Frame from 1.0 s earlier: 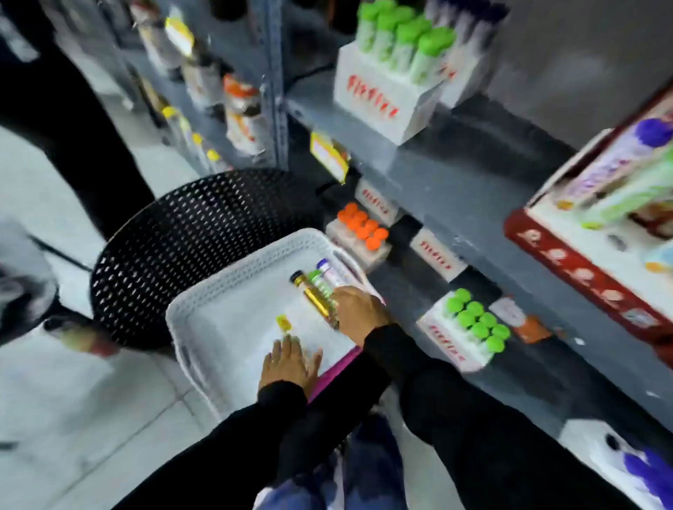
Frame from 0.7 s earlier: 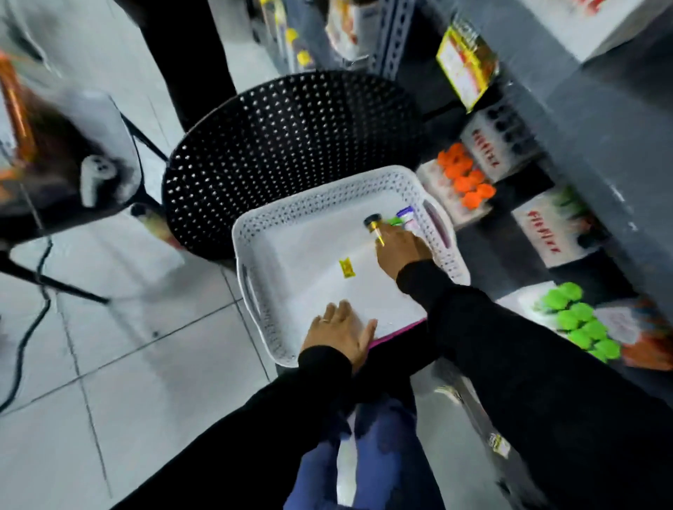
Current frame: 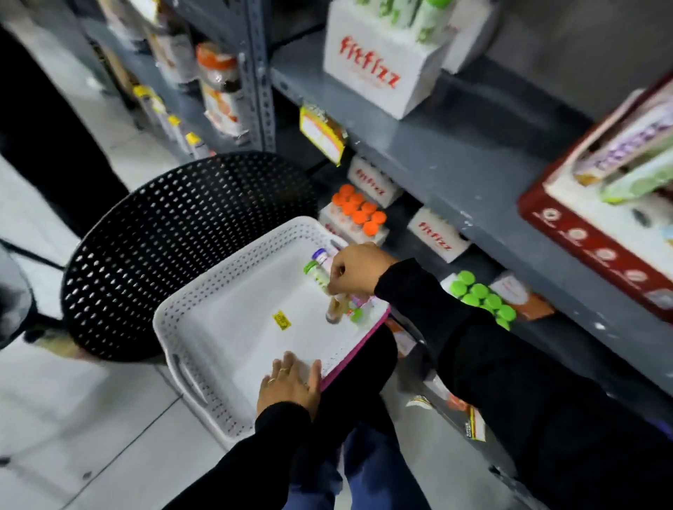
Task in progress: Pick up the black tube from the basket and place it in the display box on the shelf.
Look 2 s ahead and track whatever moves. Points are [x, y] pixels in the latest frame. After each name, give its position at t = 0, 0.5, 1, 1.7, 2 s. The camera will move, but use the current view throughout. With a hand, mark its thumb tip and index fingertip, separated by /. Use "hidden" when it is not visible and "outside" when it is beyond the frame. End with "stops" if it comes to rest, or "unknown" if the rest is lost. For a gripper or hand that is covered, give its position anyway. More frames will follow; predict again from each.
black-capped gold tube: [338, 304] [565, 294] outside outside outside
left hand: [317, 364]/[296, 360] [461, 267]/[444, 228] [610, 263]/[544, 206] [577, 247]/[558, 199] [542, 272]/[518, 239]
right hand: [332, 285]/[348, 295] [588, 275]/[566, 256] outside outside outside

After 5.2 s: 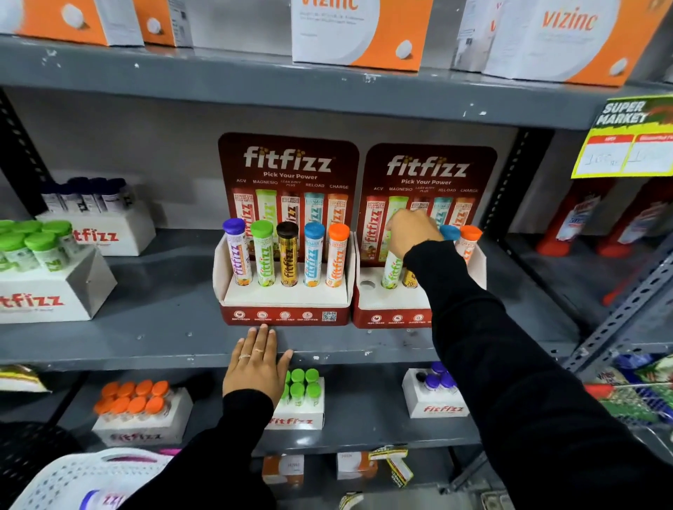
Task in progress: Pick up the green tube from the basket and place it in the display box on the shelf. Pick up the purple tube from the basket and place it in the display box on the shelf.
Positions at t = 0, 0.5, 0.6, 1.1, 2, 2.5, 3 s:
green-capped tube: [393, 265] [379, 265] stops
purple-capped tube: [105, 501] [105, 501] [105, 501] outside [227, 380] [324, 317] [379, 255]
left hand: [289, 340]/[266, 347] [217, 456]/[198, 448] [182, 509]/outside outside [199, 409]/[171, 403] [267, 349]/[248, 368] [272, 347]/[254, 362]
right hand: [404, 234]/[394, 228] [204, 360]/[192, 358] [165, 408]/[159, 421] outside/[102, 501] [228, 367]/[225, 362] [331, 293]/[316, 276] [395, 230]/[381, 222]

